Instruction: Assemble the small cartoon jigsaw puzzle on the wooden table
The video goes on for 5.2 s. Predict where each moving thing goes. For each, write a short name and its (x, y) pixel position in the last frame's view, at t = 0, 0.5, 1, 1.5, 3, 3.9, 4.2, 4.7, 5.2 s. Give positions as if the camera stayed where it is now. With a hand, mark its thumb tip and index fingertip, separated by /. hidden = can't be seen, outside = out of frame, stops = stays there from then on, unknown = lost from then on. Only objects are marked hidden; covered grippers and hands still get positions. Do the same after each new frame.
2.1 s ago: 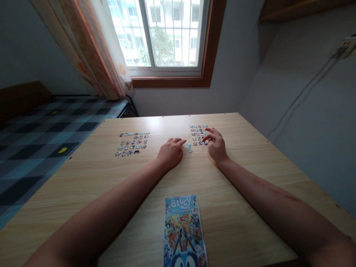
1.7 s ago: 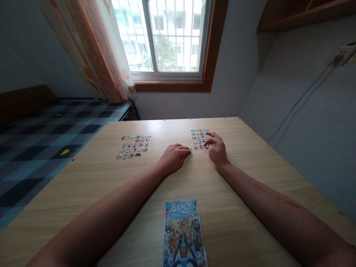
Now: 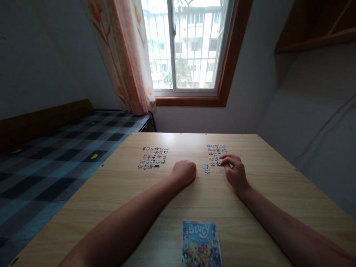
small multicolored jigsaw piece: (165, 156) (165, 156) (166, 156) (191, 167) (208, 170) stops
left hand: (194, 169)/(193, 172) (195, 167)/(189, 169) (188, 160)/(181, 165) (190, 149)/(187, 162) (206, 172)/(208, 173) (206, 172)/(205, 174) (206, 172)/(205, 174) (204, 171)/(208, 172) (204, 170)/(209, 173)
right hand: (225, 163)/(221, 167) (225, 163)/(220, 167) (224, 163)/(219, 167) (224, 163)/(219, 166) (215, 168)/(207, 168) (214, 168)/(207, 169) (214, 168)/(207, 168) (210, 167)/(207, 160) (212, 167)/(209, 158)

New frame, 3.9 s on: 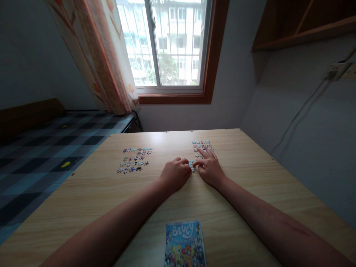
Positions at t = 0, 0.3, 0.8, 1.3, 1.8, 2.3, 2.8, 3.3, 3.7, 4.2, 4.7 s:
left hand: (190, 171)/(190, 173) (191, 171)/(191, 173) (189, 170)/(193, 171) (189, 169)/(195, 171) (181, 167)/(190, 170) (177, 171)/(183, 175) (130, 144)/(130, 145) (141, 154)/(137, 155) stops
right hand: (199, 166)/(193, 168) (199, 166)/(193, 166) (195, 165)/(192, 158) (198, 165)/(194, 156) (210, 166)/(203, 168) (207, 174)/(206, 179) (206, 175)/(203, 178) (205, 174)/(203, 179) (205, 174)/(202, 179) stops

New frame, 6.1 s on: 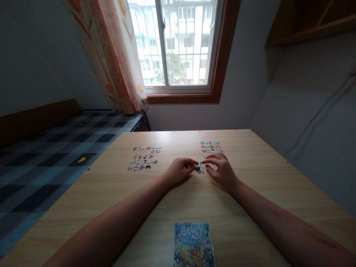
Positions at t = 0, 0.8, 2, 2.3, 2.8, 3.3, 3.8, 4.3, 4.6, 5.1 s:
left hand: (196, 168)/(199, 166) (196, 168)/(200, 164) (195, 171)/(201, 171) (195, 170)/(201, 171) (195, 170)/(202, 172) (195, 171)/(202, 172) (195, 170)/(202, 170) stops
right hand: (207, 165)/(202, 164) (201, 169)/(199, 168) (204, 176)/(202, 174) (204, 175)/(204, 174) (204, 175)/(203, 175) (204, 175)/(202, 174) (213, 164)/(207, 164) (209, 164)/(206, 163) (211, 159)/(208, 160) (211, 159)/(209, 161)

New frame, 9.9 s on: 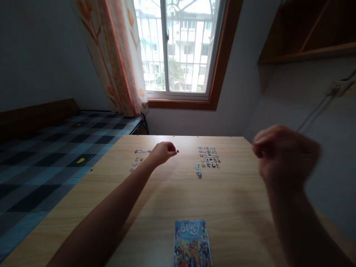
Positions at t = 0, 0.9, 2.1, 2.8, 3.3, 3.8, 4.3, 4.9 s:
small colorful jigsaw piece: (177, 151) (200, 175) (201, 177) stops
left hand: (176, 153)/(176, 154) (198, 176)/(200, 176) (200, 180)/(199, 182) (199, 176)/(201, 171) (202, 175)/(199, 163) (203, 174)/(200, 161) (199, 171)/(192, 161) (196, 183)/(191, 170)
right hand: (262, 137)/(247, 148) (204, 175)/(201, 176) (203, 177)/(200, 177) (211, 164)/(209, 165) stops

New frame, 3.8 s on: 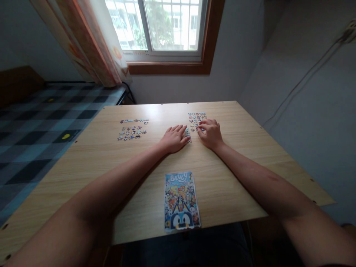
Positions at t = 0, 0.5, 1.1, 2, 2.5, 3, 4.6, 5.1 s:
left hand: (189, 138)/(187, 127) (186, 136)/(179, 128) (182, 146)/(178, 136) (179, 148)/(173, 144) (172, 144)/(168, 144) (102, 112)/(104, 115) (108, 123)/(103, 129) (104, 122)/(100, 129)

